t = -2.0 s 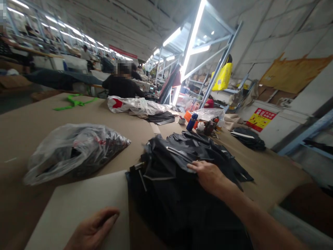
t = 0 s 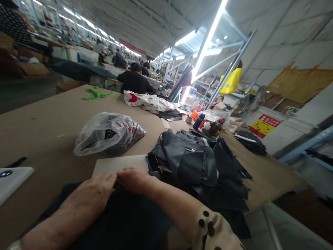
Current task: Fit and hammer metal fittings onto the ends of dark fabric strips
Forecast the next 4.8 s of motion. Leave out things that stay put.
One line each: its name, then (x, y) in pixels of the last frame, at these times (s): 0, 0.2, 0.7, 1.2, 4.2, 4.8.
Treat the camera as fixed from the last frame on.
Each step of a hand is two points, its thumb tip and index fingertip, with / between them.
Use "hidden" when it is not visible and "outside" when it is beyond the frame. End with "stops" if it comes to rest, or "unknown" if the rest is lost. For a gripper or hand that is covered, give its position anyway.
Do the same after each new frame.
dark zippered fabric panel: (114, 212) (114, 207) (112, 202) (112, 202) hidden hidden
dark zippered fabric panel: (188, 161) (188, 161) (184, 162) (114, 198) (63, 215) (63, 215)
dark zippered fabric panel: hidden hidden hidden hidden (157, 235) outside
right hand: (115, 181)/(116, 179) (141, 161)/(137, 157) (187, 145)/(186, 145) (160, 162)/(159, 167) unknown

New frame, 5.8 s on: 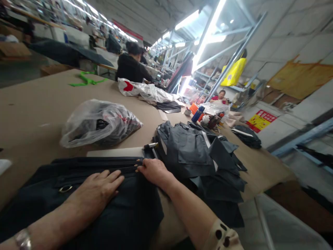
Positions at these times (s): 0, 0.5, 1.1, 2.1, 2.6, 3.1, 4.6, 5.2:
dark zippered fabric panel: (107, 205) (113, 196) (113, 196) (113, 196) hidden hidden hidden hidden
dark zippered fabric panel: (188, 147) (190, 148) (164, 137) outside (85, 241) (95, 217) (95, 217) hidden
dark zippered fabric panel: hidden hidden hidden hidden hidden hidden outside (91, 240)
left hand: (111, 185)/(123, 177) (113, 186)/(122, 179) (160, 165)/(159, 144) outside (100, 180)/(93, 184) (107, 189)/(119, 186) (80, 234)/(78, 243) (101, 185)/(97, 187)
right hand: (138, 169)/(142, 169) (206, 141)/(206, 140) (164, 136)/(161, 136) outside (137, 173)/(141, 178) (157, 163)/(157, 160) (143, 227)/(133, 217) (139, 176)/(142, 180)

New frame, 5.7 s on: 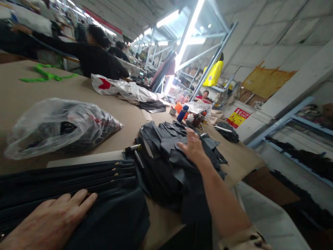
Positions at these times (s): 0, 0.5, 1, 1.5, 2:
dark zippered fabric panel: hidden (184, 152) (183, 156) (177, 159) outside
right hand: (177, 144)/(183, 131) (186, 148)/(184, 145) (188, 145)/(189, 148) (181, 143)/(179, 142) (110, 237)/(111, 225)

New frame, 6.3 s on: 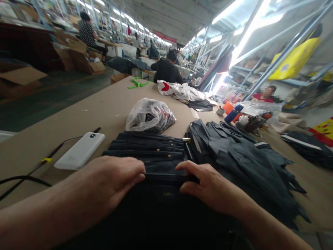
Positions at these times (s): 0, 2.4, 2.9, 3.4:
dark zippered fabric panel: (161, 208) (162, 179) stops
dark zippered fabric panel: hidden (252, 189) (247, 186) (169, 228)
right hand: (182, 187)/(177, 174) (267, 170)/(262, 170) (272, 163)/(271, 164) (187, 206)/(181, 191)

